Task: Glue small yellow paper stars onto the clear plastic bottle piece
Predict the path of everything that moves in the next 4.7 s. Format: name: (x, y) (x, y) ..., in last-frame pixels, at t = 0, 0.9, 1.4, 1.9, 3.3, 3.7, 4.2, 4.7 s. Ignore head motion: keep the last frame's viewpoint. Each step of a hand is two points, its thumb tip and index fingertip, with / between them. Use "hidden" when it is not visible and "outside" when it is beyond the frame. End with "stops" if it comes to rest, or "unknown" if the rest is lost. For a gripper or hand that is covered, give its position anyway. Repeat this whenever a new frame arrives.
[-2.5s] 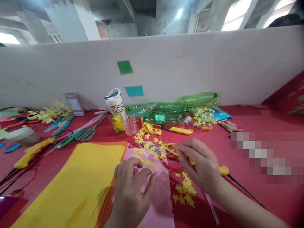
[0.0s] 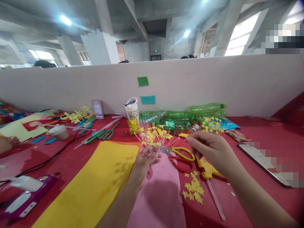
clear plastic bottle piece with yellow stars: (152, 144) (159, 147) (157, 147) (155, 147) (154, 141) (159, 144) stops
right hand: (187, 139)/(188, 147) (194, 140)/(189, 141) (195, 136)/(191, 137) (194, 139)/(188, 139) (177, 155)/(175, 158) (181, 156)/(175, 158) (177, 158)/(173, 151) (177, 158)/(172, 161)

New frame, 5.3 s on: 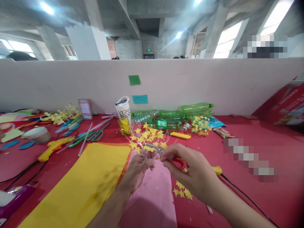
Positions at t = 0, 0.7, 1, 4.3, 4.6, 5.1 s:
clear plastic bottle piece with yellow stars: (148, 142) (147, 145) (145, 145) hidden (144, 148) (144, 144)
left hand: (155, 160)/(153, 163) (156, 160)/(154, 160) (156, 158)/(156, 156) unknown
right hand: (168, 163)/(163, 162) (169, 163)/(161, 157) (175, 159)/(166, 153) (168, 162)/(172, 167) (165, 166)/(159, 161) (167, 164)/(159, 160)

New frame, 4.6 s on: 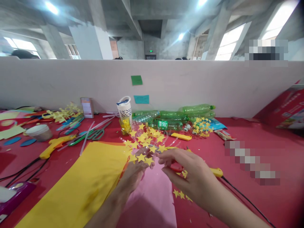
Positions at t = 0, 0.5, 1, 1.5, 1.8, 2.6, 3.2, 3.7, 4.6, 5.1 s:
clear plastic bottle piece with yellow stars: (145, 148) (145, 144) (145, 143) (147, 146) (147, 146) (146, 143) (146, 145) (148, 147) (145, 142) (143, 141)
left hand: (155, 159)/(150, 157) (154, 161)/(151, 163) (154, 159)/(153, 157) (154, 162)/(152, 162) (155, 162)/(154, 160) (155, 158)/(155, 155) (154, 159)/(153, 157) (153, 161)/(153, 155) (153, 157)/(153, 156) (152, 156)/(152, 152)
right hand: (166, 166)/(160, 162) (168, 164)/(160, 161) (165, 166)/(159, 168) (168, 165)/(160, 159) (173, 161)/(166, 158) (175, 165)/(166, 172) (166, 168)/(159, 166) (167, 166)/(161, 171) (168, 169)/(160, 166) (177, 175)/(173, 181)

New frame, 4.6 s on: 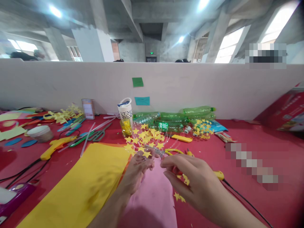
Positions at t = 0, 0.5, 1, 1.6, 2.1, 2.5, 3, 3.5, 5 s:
right hand: (169, 172)/(161, 169) (179, 178)/(174, 184) (173, 176)/(170, 183) (165, 172)/(155, 171) (165, 174)/(157, 170) (163, 178)/(155, 179) (162, 179)/(156, 181) (169, 177)/(156, 167) (160, 171)/(156, 174)

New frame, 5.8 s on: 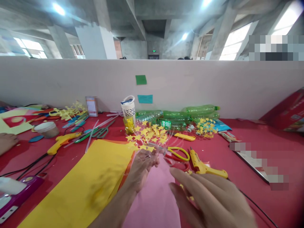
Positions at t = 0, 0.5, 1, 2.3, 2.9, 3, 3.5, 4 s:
clear plastic bottle piece with yellow stars: (148, 142) (149, 141) (149, 142) (153, 144) (152, 156) (153, 157) (157, 154) (157, 154)
left hand: (159, 156)/(157, 152) (158, 156)/(157, 155) (157, 156)/(156, 152) (159, 157)/(159, 153) (149, 165)/(147, 154) (146, 166)/(146, 151) (135, 159)/(134, 144) (191, 211)/(199, 216)
right hand: (181, 184)/(175, 172) (189, 169)/(183, 170) unknown

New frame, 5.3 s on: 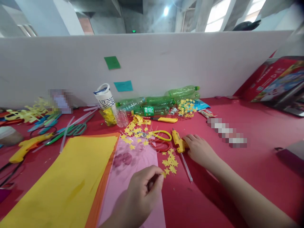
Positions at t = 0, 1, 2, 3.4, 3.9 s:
yellow hot glue gun: (180, 144) (160, 165) (155, 184) (170, 141) (170, 141)
small yellow paper star: (164, 175) (134, 156) (133, 156) (149, 167) hidden
left hand: (160, 176)/(163, 185) (133, 158)/(136, 164) (134, 159)/(136, 169) (147, 170)/(148, 176) (140, 158)/(141, 152)
right hand: (192, 149)/(184, 143) (164, 177)/(164, 177) (167, 178)/(164, 184) (153, 164)/(149, 166) (156, 147)/(153, 150)

